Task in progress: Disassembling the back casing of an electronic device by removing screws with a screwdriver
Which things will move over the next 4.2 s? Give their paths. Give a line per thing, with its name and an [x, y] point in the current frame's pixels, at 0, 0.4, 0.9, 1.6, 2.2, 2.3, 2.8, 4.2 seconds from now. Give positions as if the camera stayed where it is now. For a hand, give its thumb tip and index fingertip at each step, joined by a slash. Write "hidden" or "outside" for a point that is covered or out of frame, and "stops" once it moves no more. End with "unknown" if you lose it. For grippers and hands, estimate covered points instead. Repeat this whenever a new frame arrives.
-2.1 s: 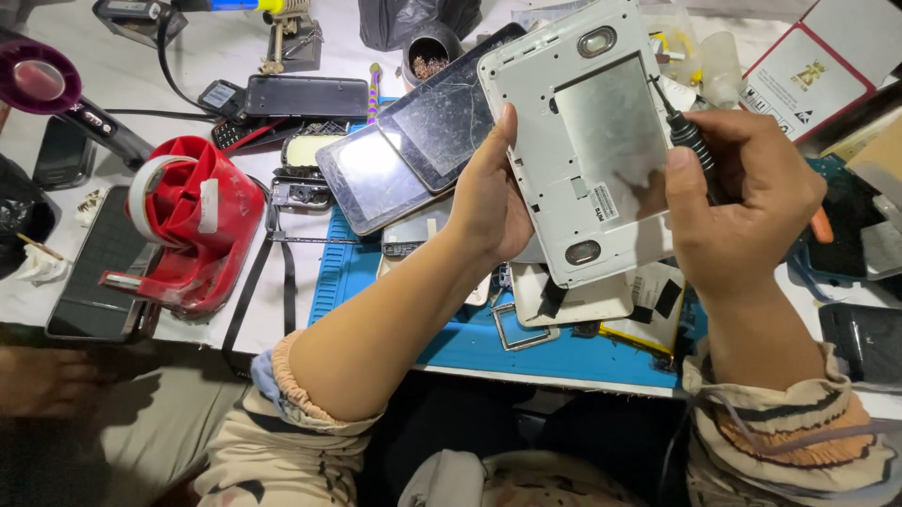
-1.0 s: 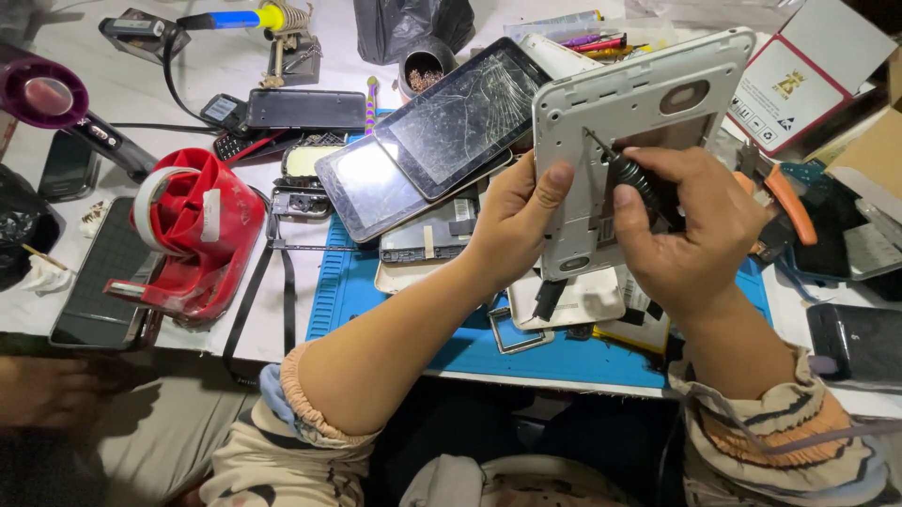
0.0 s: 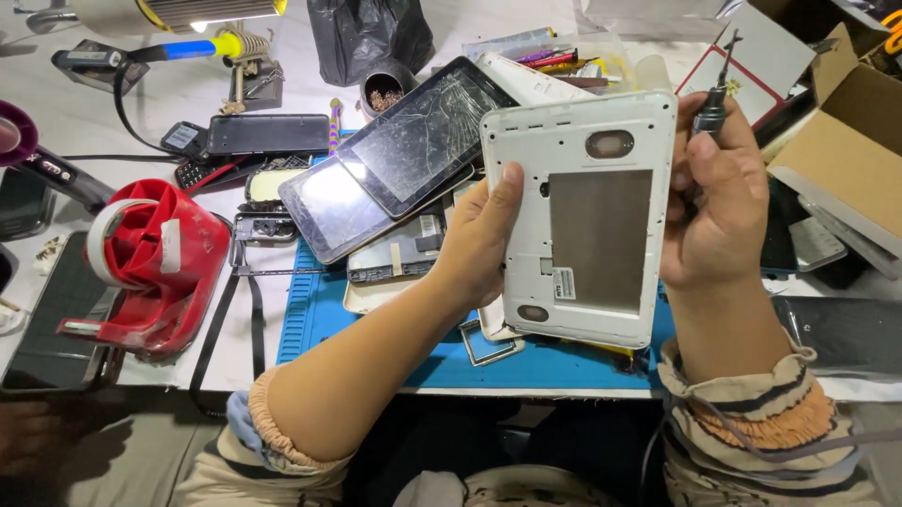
white tablet with exposed back casing: [578, 221] [606, 234] [633, 233] [643, 274] [645, 274] [651, 293] [665, 383] [656, 368]
black precision screwdriver: [712, 107] [747, 108] [785, 100] [810, 129] [788, 117] [807, 120] outside [888, 292]
left hand: [512, 169]/[549, 173] [554, 209]/[573, 196] [564, 231]/[593, 204] [565, 237]/[603, 221] [579, 251]/[608, 239] [585, 255]/[616, 253] [611, 321]/[619, 344] [614, 322]/[602, 341]
right hand: [701, 137]/[687, 108] [729, 159]/[703, 127] [765, 150]/[736, 117] [781, 179]/[756, 152] [768, 168]/[743, 148] [782, 177]/[752, 171] [856, 310]/[814, 296] [845, 264]/[787, 224]

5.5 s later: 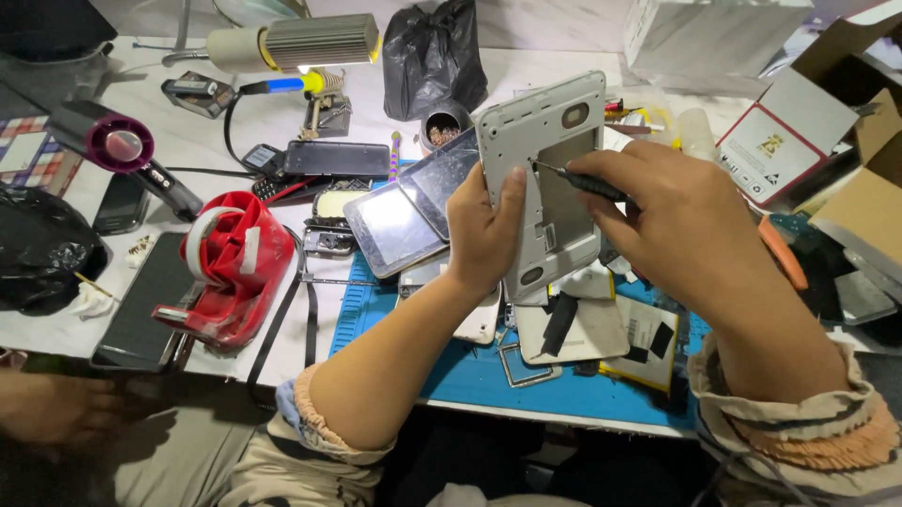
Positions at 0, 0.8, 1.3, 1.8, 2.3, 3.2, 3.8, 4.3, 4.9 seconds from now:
white tablet with exposed back casing: [547, 186] [547, 189] [550, 191] [550, 189] [550, 187] [568, 191] [568, 188] [567, 187] [559, 186]
black precision screwdriver: [592, 184] [569, 179] [578, 180] [594, 186] [619, 174] [635, 161] [638, 165] [640, 165] [627, 162]
left hand: [517, 173]/[519, 160] [524, 189]/[527, 167] [523, 185]/[524, 172] [524, 184]/[524, 165] [522, 179]/[524, 169] [545, 197]/[545, 179] [549, 202]/[545, 189] [545, 197]/[544, 191] [537, 190]/[533, 188]
right hand: [584, 199]/[575, 168] [637, 172]/[622, 218] [581, 177]/[611, 165] [570, 202]/[605, 111] [606, 176]/[607, 157] [613, 161]/[627, 145] [626, 164]/[656, 146] [616, 171]/[663, 108] [604, 187]/[645, 97]

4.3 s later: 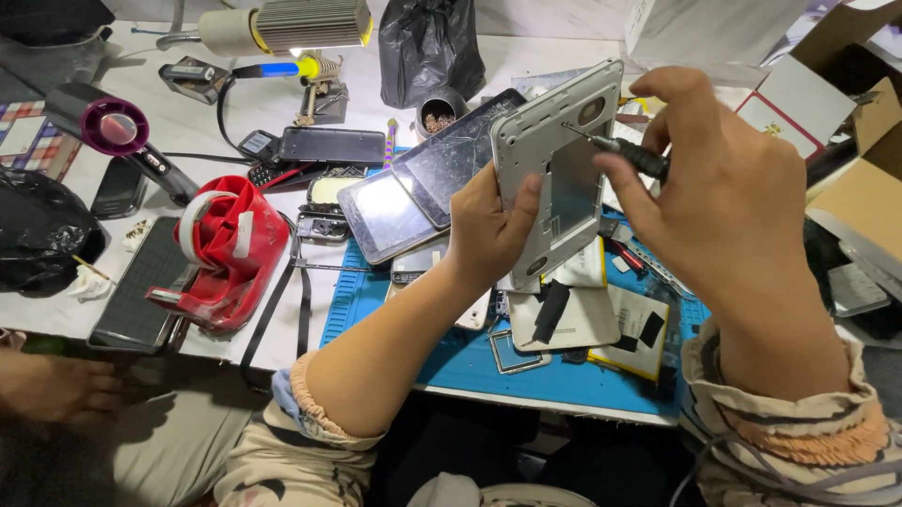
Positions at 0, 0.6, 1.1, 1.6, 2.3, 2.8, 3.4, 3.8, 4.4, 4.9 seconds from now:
black precision screwdriver: [626, 151] [612, 147] [605, 147] [680, 119] [688, 124] [707, 128] [695, 130] [675, 118] [691, 125] [693, 125]
left hand: [533, 183]/[533, 178] [525, 176]/[523, 175] [522, 170]/[517, 173] [517, 165]/[519, 158] [526, 172]/[527, 160] [538, 183]/[528, 191] [540, 180]/[530, 188] stops
right hand: [603, 157]/[648, 93] [591, 173]/[629, 81] [597, 157]/[595, 126] [658, 126]/[669, 99] [665, 130]/[675, 111] [690, 113]/[690, 123] [670, 126]/[686, 132] [686, 97]/[731, 166] [640, 146]/[717, 84] [646, 145]/[738, 72]

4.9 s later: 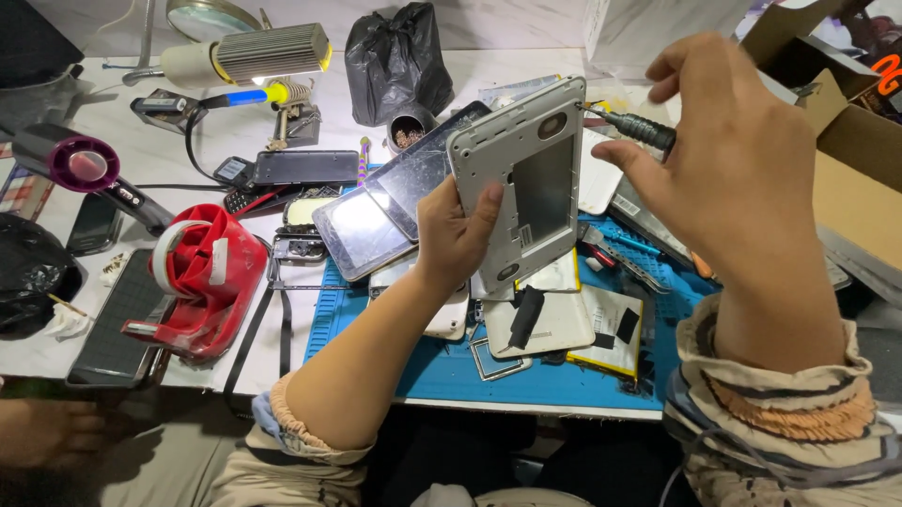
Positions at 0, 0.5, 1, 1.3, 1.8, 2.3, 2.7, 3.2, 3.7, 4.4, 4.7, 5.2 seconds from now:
black precision screwdriver: [637, 128] [635, 130] [657, 123] [661, 119] [671, 120] [656, 123] [658, 121] [663, 121] [665, 128] [630, 123] [632, 113] [697, 121]
right hand: [597, 150]/[671, 77] [597, 140]/[643, 83] [637, 123]/[654, 114] [634, 118]/[654, 111] [641, 119]/[652, 115] [634, 130]/[653, 111] [637, 128]/[654, 111] [635, 131]/[660, 110] [644, 135]/[661, 112] [633, 122]/[651, 131] [647, 98]/[672, 137] [655, 111]/[675, 106]

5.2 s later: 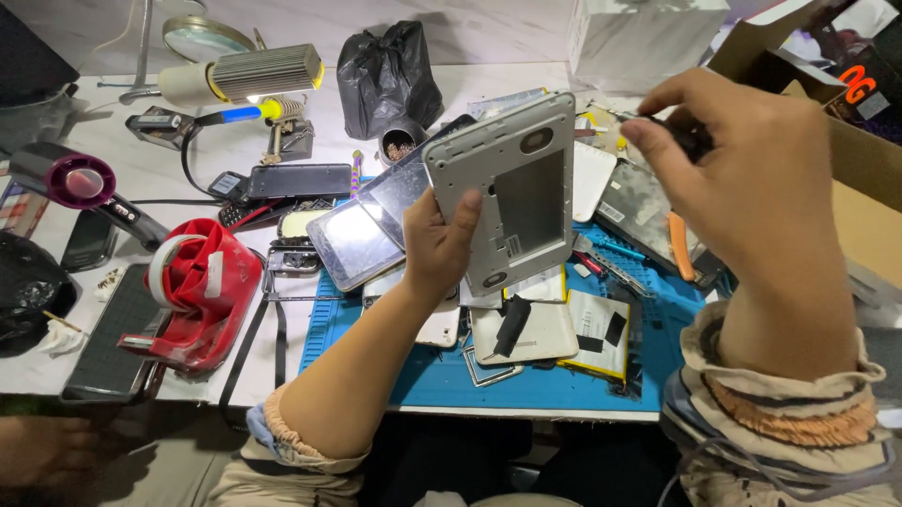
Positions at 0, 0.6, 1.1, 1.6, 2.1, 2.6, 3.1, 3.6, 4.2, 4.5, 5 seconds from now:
white tablet with exposed back casing: [507, 194] [509, 393] [514, 405] [510, 398] [505, 389] [510, 390] [509, 392] [508, 395] [508, 390] stops
black precision screwdriver: [667, 131] [717, 257] [677, 289] [672, 321] [642, 348] [609, 332] [575, 316] [567, 307] [573, 310] [640, 325] [635, 343]
left hand: [473, 199]/[480, 188] [455, 350]/[485, 338] [467, 374]/[496, 362] [466, 369]/[495, 355] [469, 366]/[490, 351] [482, 366]/[499, 364] [484, 358]/[500, 348] [483, 358]/[497, 345] [483, 354]/[499, 341] [479, 354]/[495, 338] [479, 360]/[498, 349]
right hand: [627, 122]/[646, 117] [696, 255]/[711, 243] [661, 295]/[678, 267] [656, 334]/[666, 306] [633, 357]/[634, 328] [627, 337]/[622, 336] [635, 335]/[623, 339] [600, 311]/[615, 325] [613, 326]/[606, 316] [640, 336]/[637, 318] [639, 356]/[637, 333]

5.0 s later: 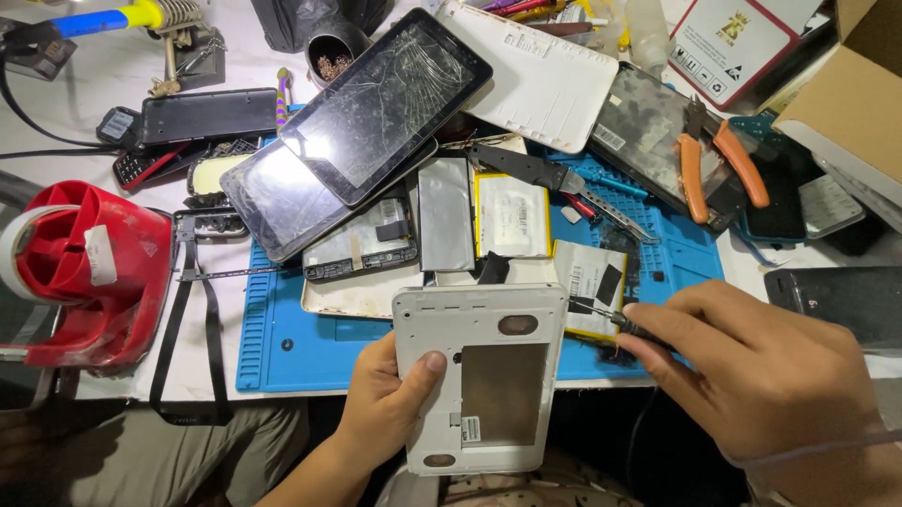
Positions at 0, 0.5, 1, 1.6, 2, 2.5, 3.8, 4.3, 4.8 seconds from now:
white tablet with exposed back casing: [479, 379] [480, 380] [483, 379] [476, 388] [475, 389] [474, 388] [482, 376] [473, 382] [441, 387]
black precision screwdriver: [631, 327] [626, 328] [610, 318] [544, 278] [566, 274] [561, 279] [636, 309] [551, 324] [483, 318]
left hand: [435, 353]/[461, 330] [437, 355]/[463, 332] [447, 358]/[464, 351] [443, 348]/[466, 327] [441, 346]/[464, 319] [437, 344]/[467, 326] [444, 346]/[467, 321] [439, 348]/[463, 335] [423, 356]/[449, 351]
right hand: [635, 344]/[634, 314] [628, 348]/[630, 318] [643, 311]/[628, 333] [602, 304]/[592, 316] [626, 289]/[592, 293] [559, 289]/[618, 292] [650, 332]/[647, 311] [559, 347]/[544, 315] [504, 341]/[482, 308]

